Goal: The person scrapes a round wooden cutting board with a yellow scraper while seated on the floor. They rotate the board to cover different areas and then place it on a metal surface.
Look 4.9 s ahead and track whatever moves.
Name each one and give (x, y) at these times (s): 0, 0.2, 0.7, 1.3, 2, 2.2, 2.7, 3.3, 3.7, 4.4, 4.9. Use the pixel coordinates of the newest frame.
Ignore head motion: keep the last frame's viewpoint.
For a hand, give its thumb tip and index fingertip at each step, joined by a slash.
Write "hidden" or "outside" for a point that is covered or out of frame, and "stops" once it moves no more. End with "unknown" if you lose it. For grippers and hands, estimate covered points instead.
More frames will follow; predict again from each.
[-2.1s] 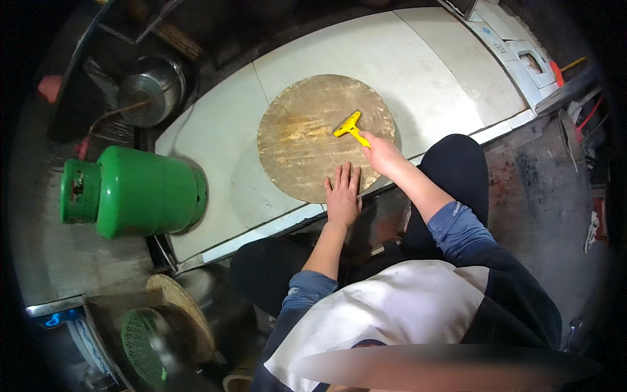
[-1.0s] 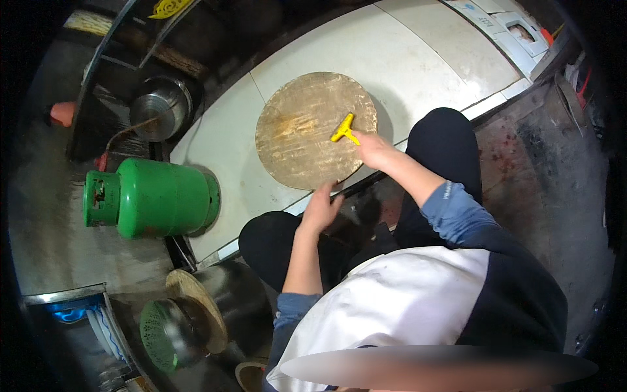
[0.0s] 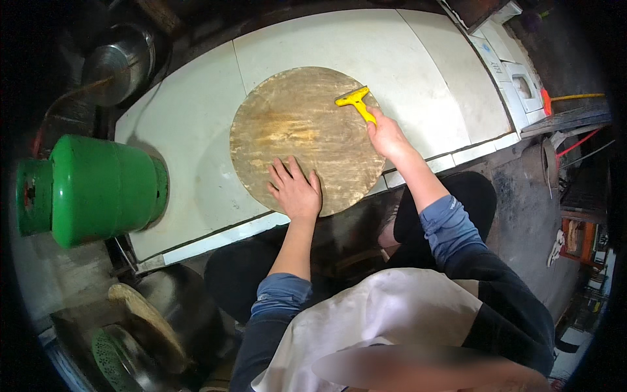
yellow scraper: (359, 104) (363, 139) (346, 117) (359, 101) (374, 93) (376, 109) (378, 106) (374, 100) (375, 106) (368, 98) (371, 102)
left hand: (310, 173)/(290, 159) (306, 176)/(285, 161) (306, 176)/(283, 162) (309, 175)/(286, 161) (293, 185)/(278, 166) (294, 168)/(275, 154) unknown
right hand: (372, 124)/(370, 108) (380, 161)/(378, 142) (362, 129)/(359, 114) (376, 112)/(372, 100) (390, 105)/(384, 96) (393, 119)/(387, 110) (394, 119)/(387, 106) (395, 118)/(388, 104) (392, 120)/(385, 106) stops

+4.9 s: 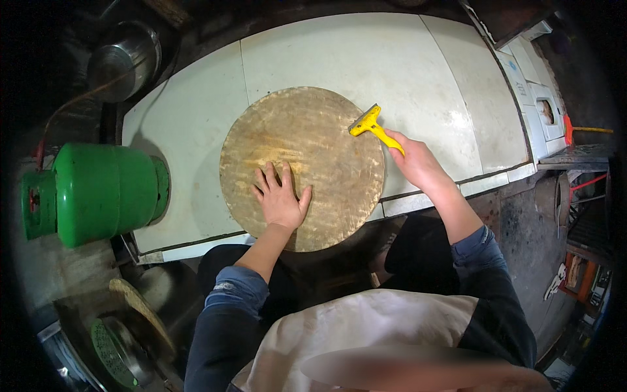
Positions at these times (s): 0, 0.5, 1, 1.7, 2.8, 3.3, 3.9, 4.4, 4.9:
yellow scraper: (375, 128) (372, 126) (373, 115) (378, 113) (362, 102) (372, 112) (360, 104) (359, 99) (344, 95)
left hand: (307, 188)/(284, 165) (281, 116)/(267, 101) (284, 98)/(271, 94) (289, 97)/(276, 95) (289, 99)/(276, 95) (289, 101)/(278, 101) (286, 97)/(276, 94) (288, 100)/(279, 98) (286, 96)/(279, 91)
right hand: (391, 149)/(388, 131) (388, 149)/(387, 133) (394, 137)/(388, 118) (394, 131)/(387, 111) (380, 125)/(376, 105) (391, 132)/(387, 113) (380, 125)/(376, 105) (377, 120)/(373, 101) (363, 115)/(359, 98)

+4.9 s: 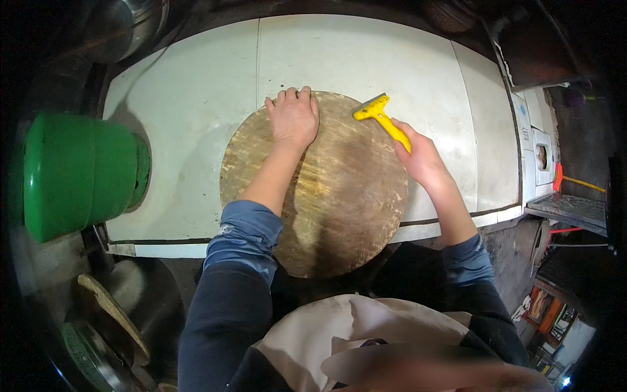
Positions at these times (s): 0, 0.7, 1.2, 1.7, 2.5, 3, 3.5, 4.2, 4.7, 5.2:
yellow scraper: (381, 118) (391, 135) (409, 187) (410, 206) (376, 234) (387, 216) (366, 214) (369, 219) stops
left hand: (313, 99)/(304, 90) (307, 99)/(300, 91) (310, 99)/(302, 90) (329, 201)/(328, 176) (327, 284)/(321, 275) (321, 281)/(317, 266) (326, 279)/(323, 267) (183, 157)/(207, 147) (263, 184)/(263, 186) (333, 273)/(327, 265)
right hand: (398, 145)/(396, 125) (404, 167)/(406, 143) (420, 213)/(421, 188) (415, 213)/(421, 191) (395, 222)/(401, 200) (385, 224)/(390, 207) (357, 226)/(362, 205) (274, 386)/(257, 366) (278, 382)/(287, 367) (367, 253)/(361, 253)

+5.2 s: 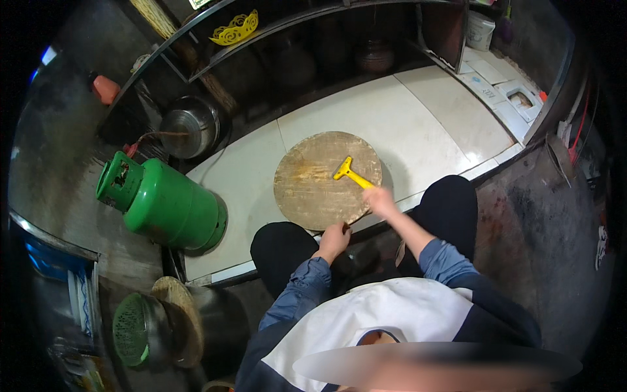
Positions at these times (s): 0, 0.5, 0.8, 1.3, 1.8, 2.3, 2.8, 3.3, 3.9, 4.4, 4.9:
yellow scraper: (352, 174) (352, 174) (352, 174) (352, 174) (352, 174) (345, 176) (333, 186) (334, 184) (337, 182) (345, 187) (347, 193)
left hand: (351, 232)/(348, 231) (404, 246)/(403, 244) (399, 242)/(396, 234) (405, 244)/(402, 229) (361, 203)/(361, 218) (330, 219)/(323, 223) (360, 238)/(358, 233) (365, 239)/(367, 238) (361, 239)/(363, 237) (362, 242)/(364, 239) (363, 245)/(364, 241)
right hand: (360, 200)/(360, 205) (351, 178)/(349, 183) (348, 170)/(347, 175) (374, 152)/(370, 155) (339, 186)/(337, 191) (363, 192)/(359, 177) (353, 195)/(347, 184) (353, 192)/(350, 182) (356, 191)/(354, 181) (363, 197)/(360, 187) (367, 202)/(363, 192)

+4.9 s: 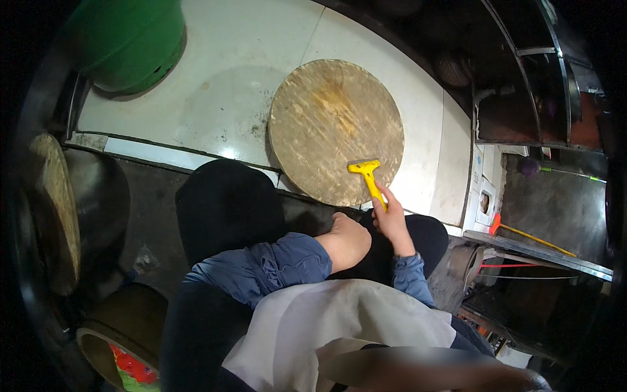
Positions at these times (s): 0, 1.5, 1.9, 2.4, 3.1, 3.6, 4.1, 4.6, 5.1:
yellow scraper: (368, 175) (374, 124) (374, 115) (366, 122) (367, 101) (367, 125) (370, 137) (373, 120) (381, 123)
right hand: (374, 199)/(376, 183) (377, 140)/(383, 128) (377, 133)/(382, 121) (371, 143)/(376, 130) (370, 116)/(376, 105) (370, 141)/(376, 127) (373, 156)/(379, 141) (376, 137)/(383, 125) (382, 139)/(389, 128)

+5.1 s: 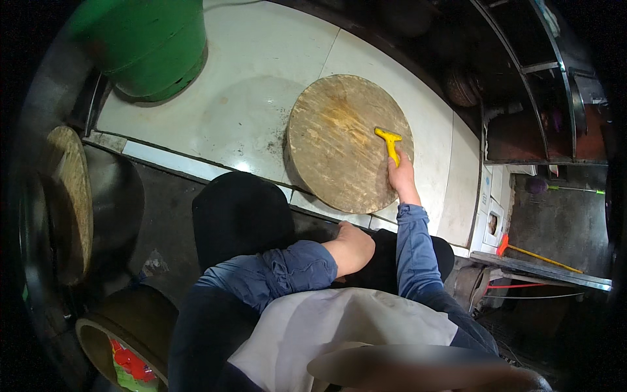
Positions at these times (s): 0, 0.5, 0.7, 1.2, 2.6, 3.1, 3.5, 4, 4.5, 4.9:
yellow scraper: (390, 143) (384, 165) (390, 143) (383, 161) (378, 161) (374, 172) (383, 140) (372, 164) (373, 168) (373, 150)
right hand: (390, 160)/(398, 149) (387, 185)/(393, 172) (389, 160)/(397, 149) (384, 181)/(391, 167) (382, 181)/(388, 168) (378, 193)/(385, 179) (383, 158)/(391, 147) (374, 186)/(381, 171) (376, 190)/(382, 175) (373, 174)/(382, 159)

